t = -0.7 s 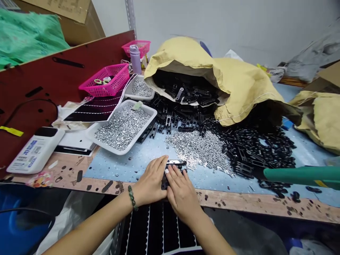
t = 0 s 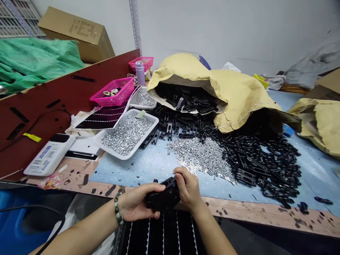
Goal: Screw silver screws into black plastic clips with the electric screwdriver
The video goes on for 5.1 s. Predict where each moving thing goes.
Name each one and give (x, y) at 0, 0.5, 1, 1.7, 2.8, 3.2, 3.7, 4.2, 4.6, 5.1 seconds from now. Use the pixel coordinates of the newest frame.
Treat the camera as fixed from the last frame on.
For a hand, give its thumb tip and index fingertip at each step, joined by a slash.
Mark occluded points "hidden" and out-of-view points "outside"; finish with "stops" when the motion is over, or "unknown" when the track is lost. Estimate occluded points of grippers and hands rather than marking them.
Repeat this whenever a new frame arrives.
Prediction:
bunch of black plastic clips: (164, 196) (161, 186) (155, 185) (164, 183) (163, 177) (158, 177) (158, 177) (159, 178) (169, 181) (169, 181)
left hand: (166, 185)/(169, 194) (136, 195)/(148, 178) (144, 213)/(159, 194) (162, 198)/(162, 173) (166, 231)/(172, 202) (149, 206)/(156, 189) (150, 208)/(159, 190) (150, 202)/(160, 188) (174, 233)/(186, 219) (205, 224)/(207, 213)
right hand: (177, 173)/(170, 172) (170, 164)/(170, 163) (152, 188)/(150, 170) (186, 185)/(185, 187) (160, 225)/(152, 223) (168, 181)/(168, 183) (166, 183)/(165, 187) (165, 194)/(161, 186) (234, 236)/(229, 224) (213, 212)/(211, 214)

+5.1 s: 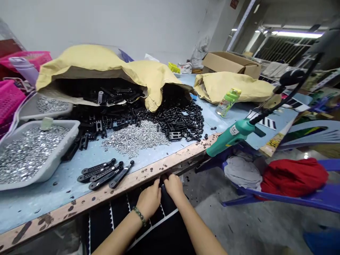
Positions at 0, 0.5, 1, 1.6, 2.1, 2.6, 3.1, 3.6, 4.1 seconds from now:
bunch of black plastic clips: (105, 174) (105, 174) (105, 174) (99, 176) (98, 177) (101, 176) (89, 177) (92, 180) (92, 182)
left hand: (159, 188)/(161, 179) (164, 184)/(164, 181) (147, 180)/(157, 179) (86, 199)/(94, 181) (90, 196)/(97, 180) (93, 197)/(100, 178) (75, 206)/(89, 181) (75, 203)/(83, 182) (77, 205)/(85, 182)
right hand: (166, 176)/(167, 179) (176, 170)/(173, 175) (150, 200)/(151, 174) (110, 171)/(117, 176) (105, 170)/(111, 176) (108, 170)/(113, 175) (89, 185)/(86, 176) (89, 171)/(92, 173) (90, 173)/(92, 175)

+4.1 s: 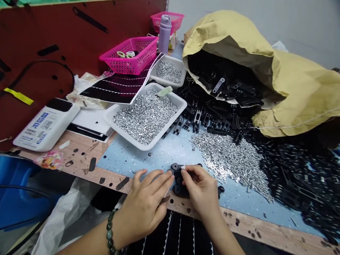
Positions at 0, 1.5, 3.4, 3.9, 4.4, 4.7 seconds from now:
bunch of black plastic clips: (180, 181) (186, 183) hidden hidden hidden hidden
black plastic clip: hidden hidden hidden (213, 153) (225, 178) (234, 189)
left hand: (163, 197)/(177, 178) (174, 182)/(183, 169) unknown
right hand: (183, 170)/(181, 172) (189, 166)/(195, 160) (244, 179)/(239, 168) (226, 154)/(215, 147) (268, 160)/(263, 153) (247, 194)/(238, 186)

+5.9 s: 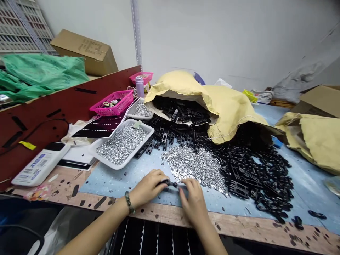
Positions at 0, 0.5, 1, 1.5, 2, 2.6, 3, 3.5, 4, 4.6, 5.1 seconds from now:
black plastic clip: (167, 183) (164, 190) (160, 189) stops
black plastic clip: hidden hidden hidden (163, 142) (165, 150) (169, 163) (170, 171) (167, 172) (165, 183) (161, 180) (161, 180)
black plastic clip: hidden hidden hidden hidden hidden hidden hidden hidden hidden (167, 143) (162, 152)
left hand: (167, 183)/(171, 183) (166, 189)/(171, 189) (161, 184)/(163, 165) (157, 157)/(158, 141) unknown
right hand: (179, 188)/(177, 185) (174, 195)/(169, 192) (168, 141)/(171, 137) (169, 149)/(166, 146) (214, 150)/(215, 149) (181, 169)/(177, 167) (180, 177)/(178, 172) (179, 184)/(180, 181) (175, 176)/(172, 174) (187, 153)/(186, 150) (210, 148)/(209, 145)

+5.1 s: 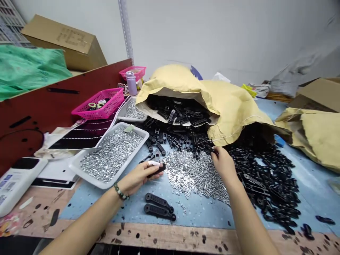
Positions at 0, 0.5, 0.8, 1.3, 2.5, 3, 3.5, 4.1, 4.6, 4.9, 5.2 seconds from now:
black plastic clip: (158, 168) (163, 172) (162, 176) (155, 172) (160, 197) (157, 199) stops
black plastic clip: hidden hidden hidden hidden hidden (165, 165) (167, 169) (155, 165) (167, 190) (166, 188) (164, 188)
left hand: (161, 167)/(163, 165) (164, 178)/(166, 178) (168, 178)/(169, 176) (161, 172)/(158, 176) (162, 192)/(168, 190) (170, 169)/(170, 169) (173, 173)/(172, 171) (160, 168)/(157, 170) (167, 188)/(171, 191) (164, 185)/(166, 185) (160, 187)/(161, 187)
right hand: (212, 153)/(211, 149) (172, 173)/(168, 169) (174, 173)/(170, 170) (173, 192)/(172, 193) (178, 152)/(180, 145) (194, 164)/(191, 160) (174, 166)/(178, 163) (176, 190)/(175, 190) (178, 198)/(172, 195) (175, 193)/(171, 192) (175, 181)/(169, 177)

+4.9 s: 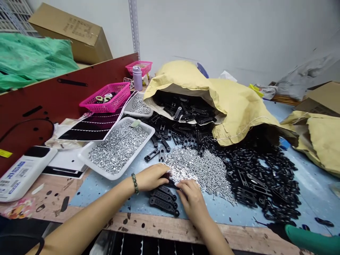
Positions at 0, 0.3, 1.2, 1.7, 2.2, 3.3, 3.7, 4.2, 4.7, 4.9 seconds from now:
black plastic clip: (171, 182) (170, 183) (163, 184) (164, 180) (163, 183) (165, 181) (162, 189) (164, 187) stops
black plastic clip: hidden hidden hidden hidden hidden hidden hidden (163, 153) (173, 155) (180, 161)
left hand: (169, 179)/(171, 180) (165, 181)/(166, 181) (161, 184)/(167, 184) (163, 178)/(168, 179) (163, 182)/(168, 183) (166, 178)/(171, 180) (160, 186)/(166, 186) (171, 150)/(170, 150) (179, 158)/(178, 159) (185, 165)/(183, 164)
right hand: (180, 188)/(176, 187) (180, 176)/(174, 173) (173, 195)/(169, 194) (176, 189)/(170, 187) (176, 195)/(169, 193) (177, 192)/(171, 190) (171, 156)/(170, 149) (204, 151)/(200, 150) (216, 150)/(214, 147) (195, 161)/(193, 158)

